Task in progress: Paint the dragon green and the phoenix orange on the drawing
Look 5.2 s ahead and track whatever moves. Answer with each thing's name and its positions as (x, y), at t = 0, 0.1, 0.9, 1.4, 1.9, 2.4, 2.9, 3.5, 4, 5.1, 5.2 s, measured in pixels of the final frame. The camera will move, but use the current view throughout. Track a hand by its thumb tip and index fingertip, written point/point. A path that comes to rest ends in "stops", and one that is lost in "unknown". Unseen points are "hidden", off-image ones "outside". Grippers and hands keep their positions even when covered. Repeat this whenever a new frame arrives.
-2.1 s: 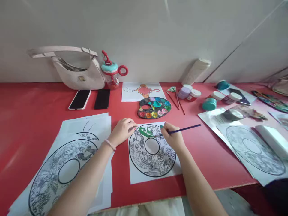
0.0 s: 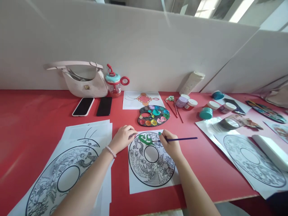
dark blue paintbrush: (176, 139) (175, 139) (174, 139) (172, 139) (173, 139) (173, 139) (172, 139) (172, 139) (172, 139) (175, 128) (175, 127)
right hand: (160, 135)/(167, 141) (161, 134)/(167, 140) (160, 132)/(166, 138) (160, 133)/(166, 139) (160, 134)/(166, 139) (159, 133)/(165, 139) (159, 133)/(165, 139) (159, 132)/(165, 138) (159, 132)/(165, 139) (173, 122)/(169, 119) (172, 122)/(168, 120)

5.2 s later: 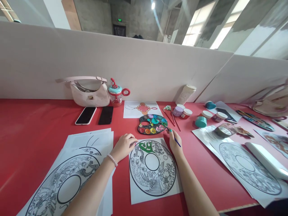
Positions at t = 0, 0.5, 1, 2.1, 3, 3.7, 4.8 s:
dark blue paintbrush: (173, 136) (171, 135) (179, 143) stops
right hand: (170, 130)/(166, 128) (168, 133)/(168, 130) (171, 134)/(168, 139) (166, 137)/(167, 147) stops

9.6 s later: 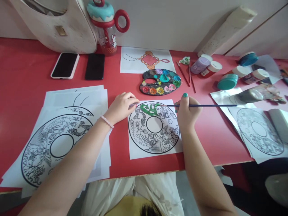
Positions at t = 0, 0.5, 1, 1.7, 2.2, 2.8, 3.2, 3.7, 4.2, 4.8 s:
right hand: (184, 94)/(178, 108) (188, 94)/(181, 108) (187, 93)/(181, 108) (189, 93)/(181, 107) (188, 94)/(186, 108) stops

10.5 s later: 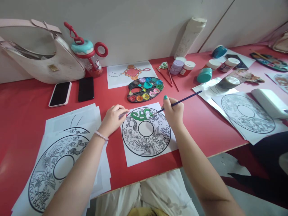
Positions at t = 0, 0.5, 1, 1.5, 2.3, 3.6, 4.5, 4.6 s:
dark blue paintbrush: (176, 103) (173, 103) (174, 97) (172, 97) (187, 98) (172, 117) stops
right hand: (165, 96)/(167, 110) (163, 98)/(166, 111) (170, 91)/(166, 92) (167, 92)/(163, 94) (171, 100)/(171, 102) (156, 117)/(159, 120) stops

